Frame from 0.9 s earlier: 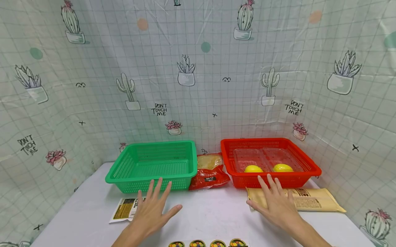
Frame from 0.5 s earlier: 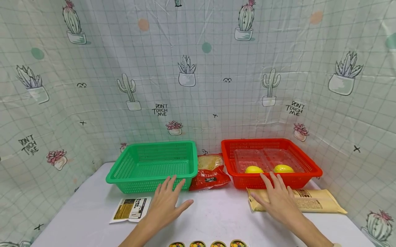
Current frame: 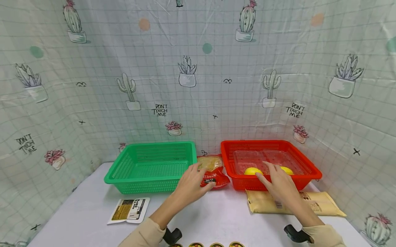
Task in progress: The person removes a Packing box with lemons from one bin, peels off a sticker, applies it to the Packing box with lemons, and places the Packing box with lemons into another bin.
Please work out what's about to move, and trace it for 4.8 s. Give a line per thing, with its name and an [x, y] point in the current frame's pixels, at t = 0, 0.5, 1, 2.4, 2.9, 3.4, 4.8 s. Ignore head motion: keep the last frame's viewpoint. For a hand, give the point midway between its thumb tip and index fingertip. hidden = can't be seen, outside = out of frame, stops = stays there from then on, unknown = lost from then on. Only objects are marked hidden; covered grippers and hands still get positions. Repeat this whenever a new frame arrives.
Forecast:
clear plastic box with lemon: [250, 163] [250, 163] [250, 163] [251, 163] [251, 163] [251, 163] [242, 157]
left hand: [212, 174] [232, 165] [244, 164] unknown
right hand: [260, 168] [260, 163] [260, 163] [257, 166] [256, 165] [256, 160] [253, 145]

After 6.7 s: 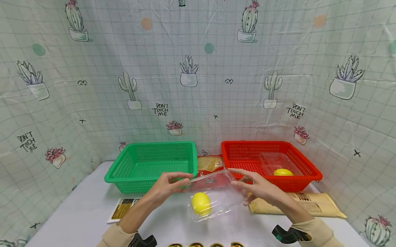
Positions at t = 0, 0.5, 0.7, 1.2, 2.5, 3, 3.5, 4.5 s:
clear plastic box with lemon: [213, 196] [207, 205] stops
left hand: [193, 178] [188, 182] [189, 185] [189, 190] [191, 193] [202, 212] outside outside
right hand: [232, 177] [228, 193] [228, 195] [227, 196] [228, 201] [237, 227] [234, 238] [235, 242]

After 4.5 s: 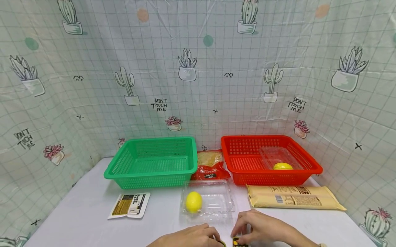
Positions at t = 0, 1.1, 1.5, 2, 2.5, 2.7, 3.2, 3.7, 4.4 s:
round black and gold sticker: [239, 242] [241, 235] [231, 220] [220, 204] [215, 199] [214, 197] [209, 192] [206, 187] [208, 190]
left hand: outside outside outside [214, 216] [211, 197] [212, 194] [208, 191] [204, 185] [206, 186]
right hand: [235, 237] [239, 224] [229, 212] [219, 198] [214, 191] [213, 189] [210, 183] [213, 185] [212, 187]

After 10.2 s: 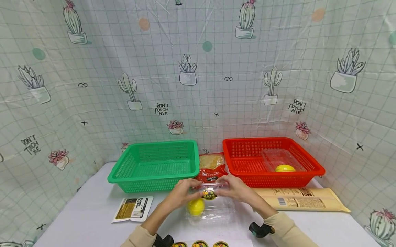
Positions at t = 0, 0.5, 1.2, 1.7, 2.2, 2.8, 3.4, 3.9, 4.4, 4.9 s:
clear plastic box with lemon: [210, 204] [210, 204] [210, 204] [210, 204] [210, 202] [209, 203] [210, 201] [208, 190] [200, 179] [190, 168]
round black and gold sticker: [209, 194] [209, 194] [209, 194] [209, 194] [209, 194] [209, 195] [209, 193] [206, 182] [197, 170] [188, 159]
left hand: [204, 187] [204, 187] [195, 183] [191, 186] [191, 185] [190, 187] [190, 187] [187, 180] [179, 172] [174, 167]
right hand: [217, 188] [216, 187] [226, 190] [230, 198] [231, 200] [231, 201] [234, 198] [235, 185] [226, 169] [215, 153]

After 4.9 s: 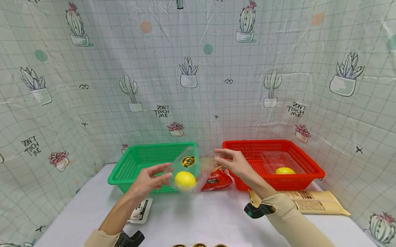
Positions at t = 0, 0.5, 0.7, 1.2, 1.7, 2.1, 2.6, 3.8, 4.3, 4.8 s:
clear plastic box with lemon: [191, 170] [183, 165] [180, 162] [177, 158] [177, 161] [177, 162] [177, 162] [178, 165] stops
round black and gold sticker: [189, 161] [181, 156] [178, 154] [174, 149] [175, 153] [175, 156] [175, 157] [176, 161] stops
left hand: [174, 168] [170, 166] [168, 164] [167, 158] [168, 161] [169, 165] [168, 168] [167, 170] [182, 160] [218, 166]
right hand: [215, 155] [205, 148] [200, 147] [191, 146] [190, 153] [190, 155] [189, 156] [191, 157] [211, 156] [251, 158]

